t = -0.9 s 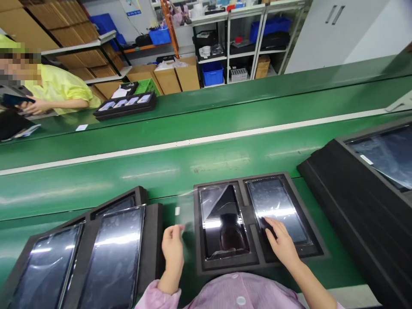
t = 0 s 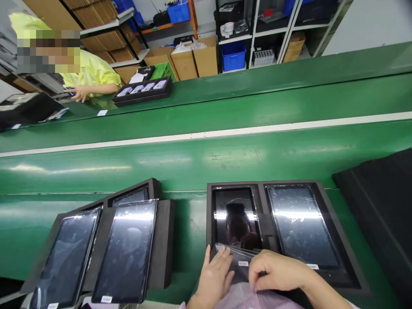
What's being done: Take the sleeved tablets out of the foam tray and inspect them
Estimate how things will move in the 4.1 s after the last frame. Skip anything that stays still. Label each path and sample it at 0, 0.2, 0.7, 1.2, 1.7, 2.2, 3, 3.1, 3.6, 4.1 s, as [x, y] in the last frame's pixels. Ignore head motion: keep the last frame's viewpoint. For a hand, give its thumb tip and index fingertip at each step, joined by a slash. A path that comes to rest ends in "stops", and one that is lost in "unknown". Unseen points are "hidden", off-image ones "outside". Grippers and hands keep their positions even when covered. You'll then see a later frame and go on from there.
black tablet in clear sleeve: [236, 223] [236, 223] [236, 223] [236, 223] [236, 223] [236, 223] [236, 223] [236, 223] [236, 223] [225, 232]
black tablet in clear sleeve: [301, 226] [301, 226] [301, 226] [301, 226] [301, 226] [301, 226] [301, 226] [301, 226] [271, 222] [271, 225]
left hand: [232, 271]/[234, 258] [232, 269]/[234, 260] [249, 203]/[244, 189] [260, 250]/[257, 237] [235, 208]/[234, 215] [254, 241]/[249, 244] [248, 254]/[252, 257] [235, 245]/[240, 246] [186, 232]/[187, 231] [205, 249]/[205, 243]
right hand: [255, 279]/[250, 288] [271, 269]/[266, 275] [335, 242]/[341, 239] [307, 236]/[304, 235] [315, 233]/[312, 228] [290, 202]/[286, 200] [284, 218]/[290, 207] [281, 216]/[289, 206] [280, 211]/[283, 219] [295, 226]/[292, 214]

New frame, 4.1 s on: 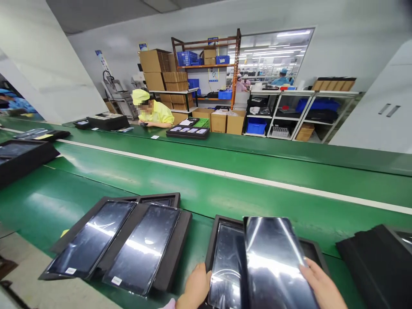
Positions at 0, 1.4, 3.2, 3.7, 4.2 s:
black tablet in clear sleeve: [227, 268] [261, 271] [253, 262] [246, 256] [246, 251]
black tablet in clear sleeve: [276, 264] [269, 256] hidden [253, 247] [252, 244]
left hand: [208, 273]/[206, 270] [242, 286]/[242, 258] [236, 231]/[236, 233] [242, 224]/[245, 217] [240, 228]/[241, 219]
right hand: [297, 267]/[297, 262] [273, 286]/[269, 270] [256, 265]/[254, 262] [246, 232]/[243, 224] [242, 226]/[240, 220]

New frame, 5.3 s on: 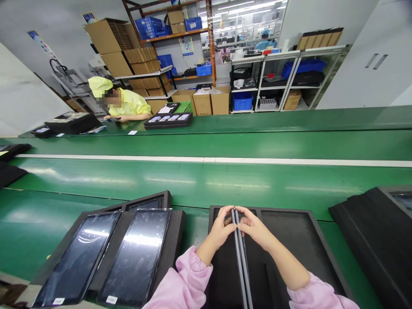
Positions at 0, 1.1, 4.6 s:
black tablet in clear sleeve: [239, 260] [249, 264] outside
black tablet in clear sleeve: [245, 260] [259, 275] hidden
left hand: [236, 228]/[234, 210] [241, 223]/[255, 220] unknown
right hand: [238, 228]/[234, 211] [252, 222]/[247, 204] unknown

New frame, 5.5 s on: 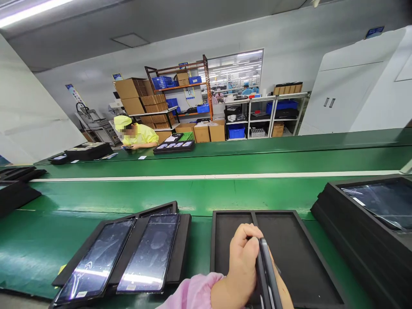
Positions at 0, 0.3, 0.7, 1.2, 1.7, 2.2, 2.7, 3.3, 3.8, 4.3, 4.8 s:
black tablet in clear sleeve: [263, 276] [255, 269] [259, 265] [243, 260] [251, 263] [255, 271] [258, 273] [260, 276] [249, 275] [249, 281] [248, 281]
black tablet in clear sleeve: [270, 276] [261, 269] [271, 262] [285, 268] [293, 258] stops
left hand: [255, 242]/[260, 246] [252, 227]/[249, 231] [254, 226]/[251, 232] [237, 211]/[234, 230] [256, 212]/[254, 233] [260, 217]/[254, 238] [263, 220]/[257, 240] [267, 220]/[263, 240] [265, 223]/[262, 243] [263, 226]/[260, 246] [261, 227]/[259, 248]

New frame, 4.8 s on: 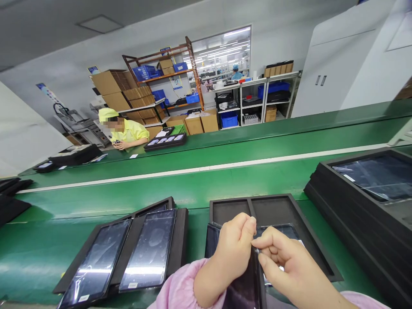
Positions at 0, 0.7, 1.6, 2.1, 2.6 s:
black tablet in clear sleeve: [239, 275] [239, 277] [244, 277] [249, 260] [242, 250]
left hand: [252, 218]/[250, 239] [249, 217]/[248, 237] [249, 215]/[247, 238] [214, 217]/[223, 229] [237, 270]/[230, 230]
right hand: [258, 261]/[253, 258] [254, 260]/[249, 255] [240, 244]/[240, 253] unknown

